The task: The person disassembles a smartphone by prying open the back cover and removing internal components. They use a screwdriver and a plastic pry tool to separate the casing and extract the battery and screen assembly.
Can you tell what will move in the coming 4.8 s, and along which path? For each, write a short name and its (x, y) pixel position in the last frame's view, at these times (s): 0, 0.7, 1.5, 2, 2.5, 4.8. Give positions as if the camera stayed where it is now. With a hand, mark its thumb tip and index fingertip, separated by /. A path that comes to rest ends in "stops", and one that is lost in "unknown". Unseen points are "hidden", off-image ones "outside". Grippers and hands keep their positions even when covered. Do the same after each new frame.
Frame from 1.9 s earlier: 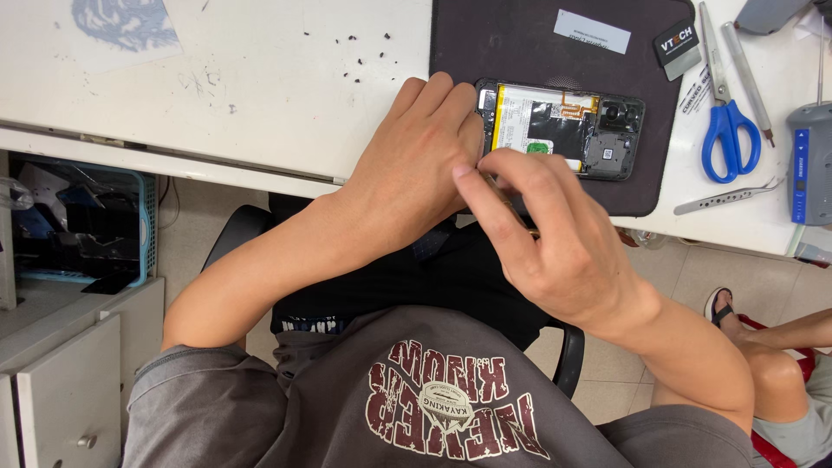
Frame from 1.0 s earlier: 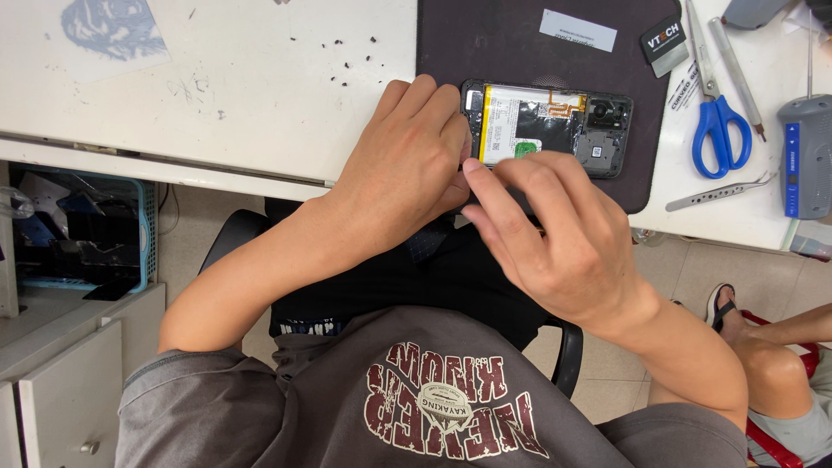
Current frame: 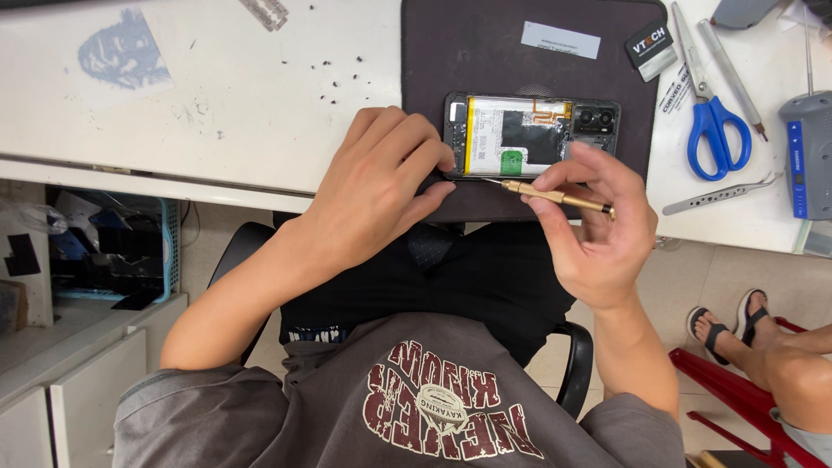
opened black smartphone: (530, 138) (523, 139) (541, 150) (541, 150) (541, 150) (548, 118)
gold precision screwdriver: (550, 196) (643, 201) (678, 210) (688, 226) (816, 198) hidden
left hand: (445, 188)/(443, 165) (445, 202)/(454, 183) (482, 170)/(477, 158) unknown
right hand: (534, 196)/(573, 148) (629, 197)/(684, 160) (655, 209)/(712, 170) (660, 225)/(724, 181) (805, 193)/outside outside

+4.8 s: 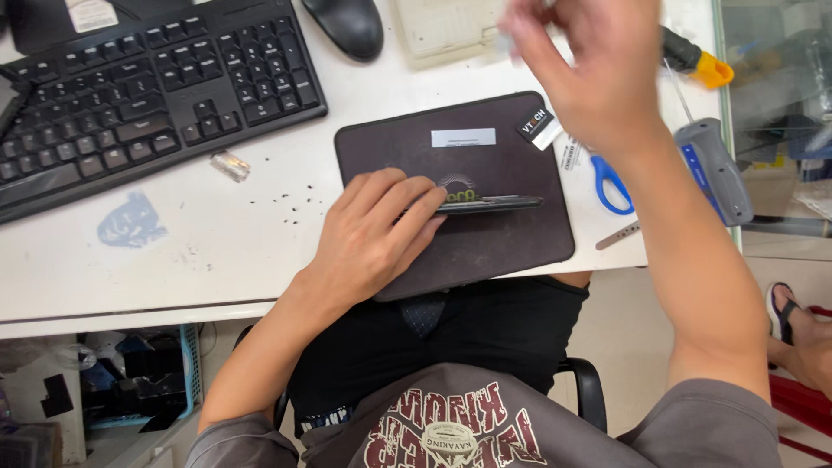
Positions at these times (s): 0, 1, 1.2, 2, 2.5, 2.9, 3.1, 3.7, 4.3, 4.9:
SIM ejector pin with chain: hidden (542, 208) (541, 206) (527, 220) (584, 189) (528, 211) (564, 190) hidden hidden (530, 219)
right hand: (520, 23)/(522, 19) (534, 188)/(518, 182) (533, 187)/(517, 181) (518, 197)/(507, 196) (588, 170)/(585, 165) (545, 239)/(541, 202) (528, 212)/(518, 192) (551, 204)/(533, 195) (525, 204)/(526, 191) (540, 212)/(524, 197)

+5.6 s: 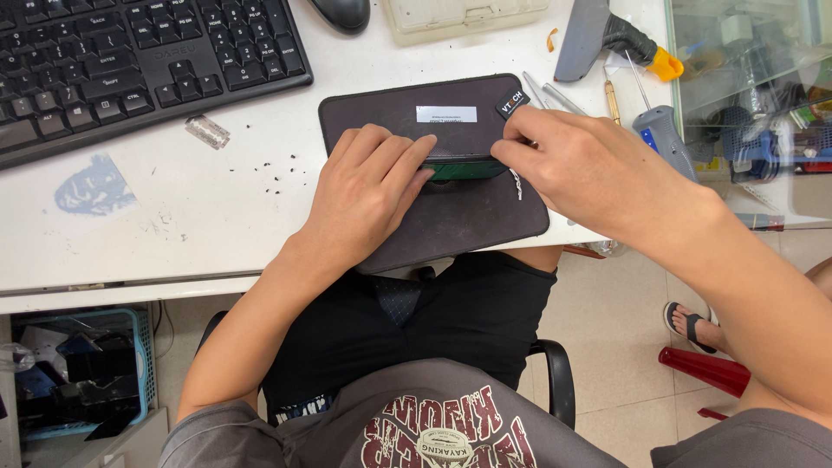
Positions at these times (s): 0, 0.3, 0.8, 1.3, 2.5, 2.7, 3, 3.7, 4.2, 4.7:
black VTECH pry card: (514, 105) (514, 105) (514, 105) (514, 105) (549, 104) (529, 168) (523, 178) (514, 181) (509, 180) (504, 165)
SIM ejector pin with chain: (516, 182) (516, 181) (519, 180) (518, 171) (512, 139) stops
left hand: (425, 176)/(430, 138) (424, 176)/(430, 138) (426, 179)/(432, 140) (421, 188)/(427, 150) (439, 190)/(439, 152) (438, 182)/(441, 145) (433, 177)/(441, 148) (444, 172)/(441, 149) stops

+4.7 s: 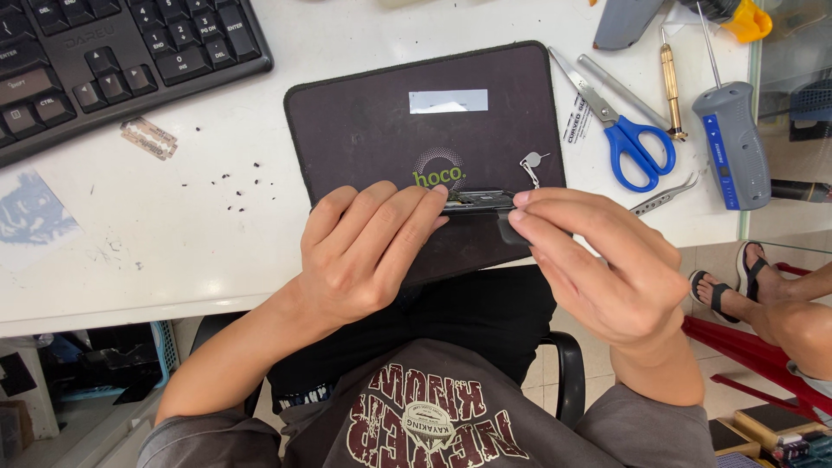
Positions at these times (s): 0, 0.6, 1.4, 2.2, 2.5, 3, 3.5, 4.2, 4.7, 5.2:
opened black smartphone: (447, 203) (445, 205) (444, 204) (438, 209) (437, 209) (428, 211) (423, 209) (411, 208) stops
black VTECH pry card: (515, 227) (502, 240) (495, 238) (494, 242) (565, 243) (526, 167) (526, 167) (526, 167) (528, 170) (530, 172)
left hand: (437, 210)/(433, 186) (434, 211)/(431, 187) (432, 219)/(430, 190) (434, 220)/(431, 186) (434, 220)/(426, 188) (430, 223)/(408, 198) (429, 221)/(402, 202) (425, 221)/(397, 201) stops
right hand: (525, 223)/(520, 205) (503, 231)/(505, 232) (499, 225)/(499, 226) (500, 232)/(499, 235) (569, 236)/(586, 225) (552, 192)/(552, 162) (515, 230)/(502, 211) (498, 231)/(498, 212) (544, 222)/(531, 213) (531, 221)/(520, 209)

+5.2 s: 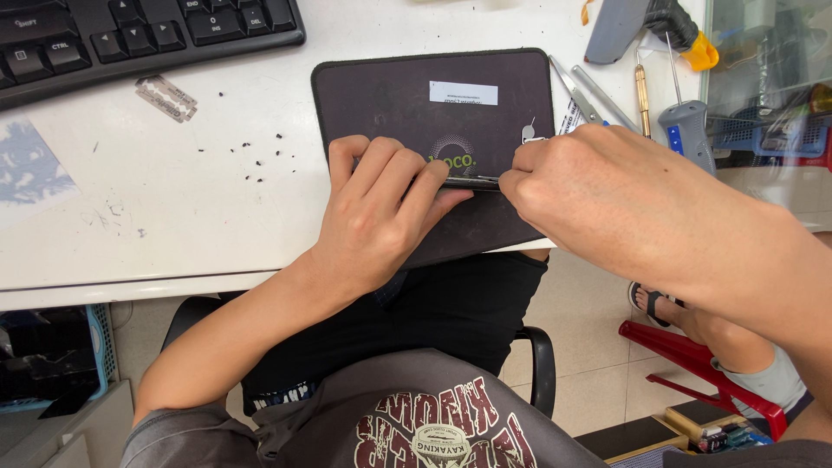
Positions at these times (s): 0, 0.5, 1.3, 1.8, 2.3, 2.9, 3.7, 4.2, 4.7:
black VTECH pry card: (550, 161) (552, 164) (536, 234) (522, 226) (524, 216) (524, 216) (534, 220) stops
right hand: (564, 196)/(553, 186) (553, 178)/(554, 143) (534, 223)/(541, 211) (526, 214)/(531, 203) (556, 197)/(548, 178) (557, 203)/(549, 182) (560, 205)/(552, 188) (558, 211)/(553, 196) (555, 213)/(552, 198)

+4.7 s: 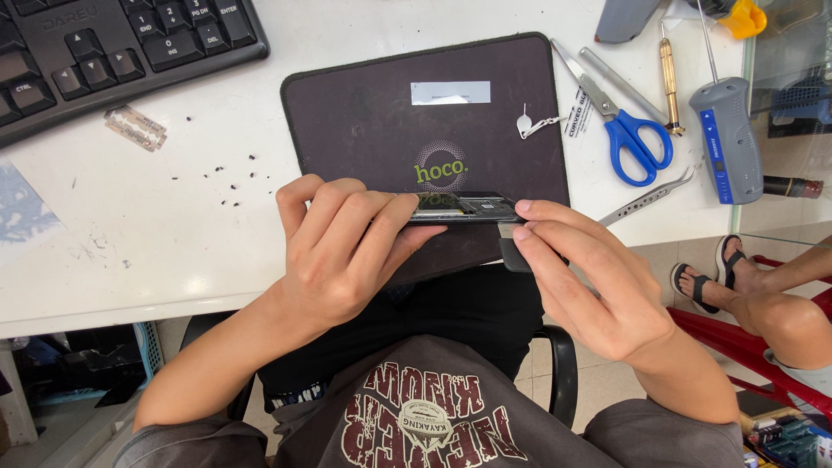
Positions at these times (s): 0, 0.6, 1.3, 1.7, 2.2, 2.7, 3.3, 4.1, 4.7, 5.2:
opened black smartphone: (426, 209) (429, 209) (423, 208) (423, 208) (421, 209) (489, 206) (495, 209) (493, 208) (466, 213) (485, 211)
black VTECH pry card: (516, 248) (507, 250) (496, 242) (493, 237) (485, 237) (483, 239) (485, 242) stops
left hand: (437, 227)/(407, 201) (437, 224)/(411, 200) (433, 222)/(406, 200) (431, 222)/(403, 197) (432, 224)/(406, 191) (421, 230)/(411, 224) (425, 230)/(412, 230) (423, 229)/(414, 225) (396, 226)/(403, 221) (413, 228)/(415, 229)
right hand: (533, 238)/(524, 227) (533, 237)/(518, 224) (514, 229)/(504, 215) (526, 229)/(502, 207) (507, 215)/(492, 209) (509, 221)/(498, 214) (509, 220)/(500, 216) (505, 223)/(498, 217) (504, 227)/(499, 218) (498, 227)/(493, 218)

